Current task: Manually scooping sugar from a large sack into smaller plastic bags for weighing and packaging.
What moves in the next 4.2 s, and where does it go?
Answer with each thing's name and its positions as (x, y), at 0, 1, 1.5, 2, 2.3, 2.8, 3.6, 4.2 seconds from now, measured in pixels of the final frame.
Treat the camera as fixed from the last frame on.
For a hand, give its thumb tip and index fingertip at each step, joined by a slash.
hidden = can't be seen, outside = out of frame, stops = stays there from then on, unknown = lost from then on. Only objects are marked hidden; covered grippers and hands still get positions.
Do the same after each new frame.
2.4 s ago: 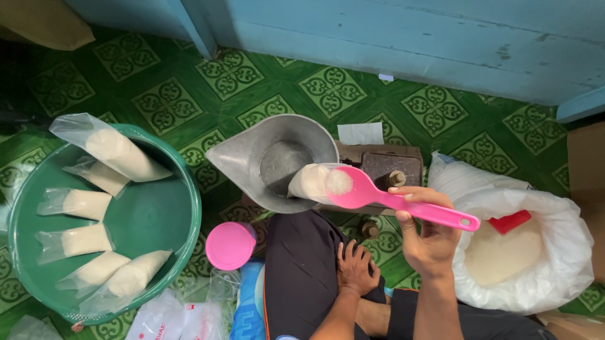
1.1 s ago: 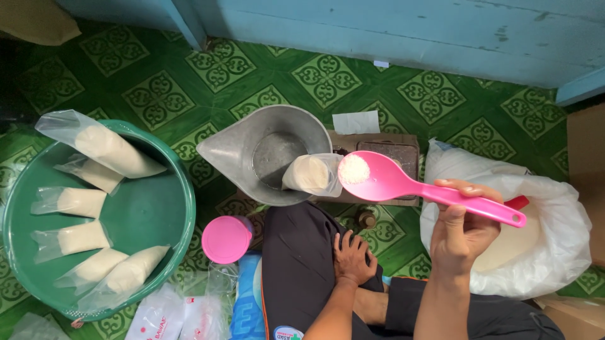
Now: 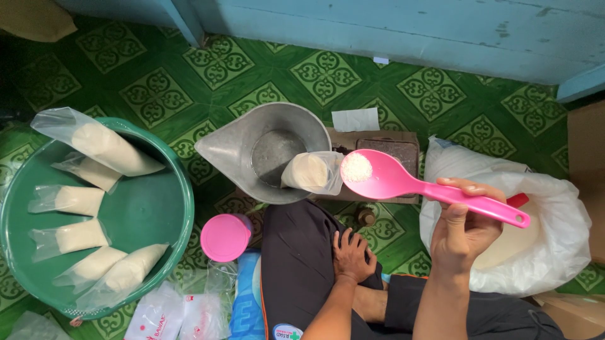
pink plastic spoon: (428, 190) (428, 190) (427, 190) (417, 192) (403, 193) (398, 192) (397, 191) (416, 190)
right hand: (459, 202)/(468, 191) (460, 202)/(470, 191) (458, 202)/(468, 191) (436, 201)/(448, 191) (414, 202)/(424, 192) (408, 199)/(418, 191) (408, 198)/(418, 192) (438, 201)/(450, 191)

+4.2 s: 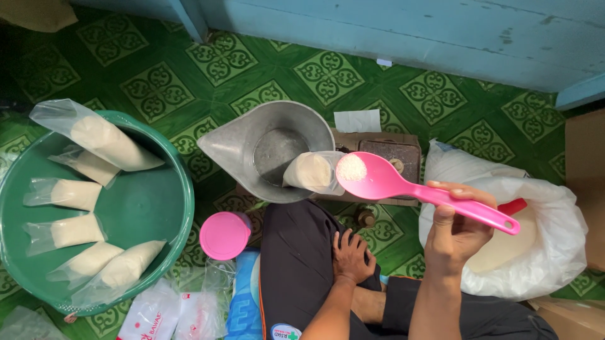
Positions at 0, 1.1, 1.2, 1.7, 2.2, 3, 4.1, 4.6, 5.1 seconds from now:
pink plastic spoon: (422, 193) (412, 195) (412, 195) (411, 194) (409, 195) (408, 195) (477, 210) (559, 255) (537, 267)
right hand: (444, 204)/(456, 194) (427, 204)/(439, 194) (426, 204)/(437, 194) (424, 203)/(435, 194) (424, 203)/(433, 195) (422, 201)/(431, 194) (524, 230)/(528, 221) (603, 280)/outside (553, 278)/(553, 268)

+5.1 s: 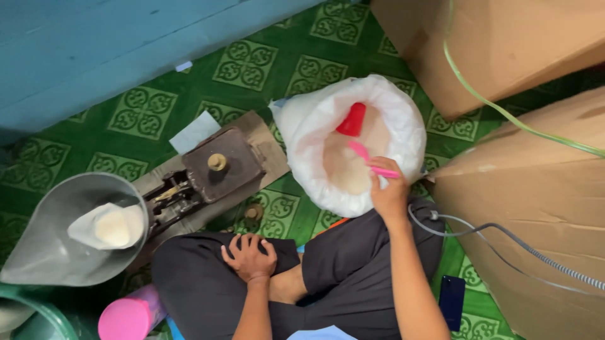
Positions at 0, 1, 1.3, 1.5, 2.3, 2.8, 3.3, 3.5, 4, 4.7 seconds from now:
pink plastic spoon: (374, 164) (340, 173) (329, 169) stops
small clear bag of sugar: (110, 227) (110, 227) (110, 227) (110, 227) (110, 227) (110, 227) (116, 224) (112, 224) (86, 233) outside
left hand: (262, 240)/(260, 240) (262, 247)/(259, 244) (256, 246)/(255, 244) (247, 244)/(253, 244) (57, 278)/(53, 257) (60, 265)/(69, 263) (42, 274)/(61, 267) (36, 274)/(49, 270) outside outside
right hand: (375, 171)/(368, 164) (338, 184)/(343, 177) (308, 249)/(304, 252) (280, 282)/(281, 283) (272, 278)/(278, 280) (272, 277)/(278, 280) (268, 279)/(276, 283) (266, 279)/(275, 283) (251, 275)/(255, 276) outside

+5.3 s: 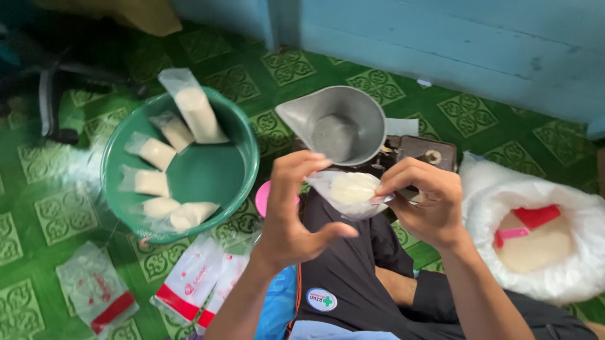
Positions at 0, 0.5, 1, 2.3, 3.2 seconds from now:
small clear bag of sugar: (349, 193) (319, 208) (224, 183) (227, 199) (223, 198)
left hand: (353, 231)/(327, 165) (292, 202)/(290, 210) (180, 183)/(187, 187) (222, 199)/(225, 198) (223, 197)/(201, 184)
right hand: (374, 182)/(375, 195) (317, 207)/(322, 207) (330, 267)/(323, 248) (329, 277)/(331, 252) (333, 279)/(331, 252)

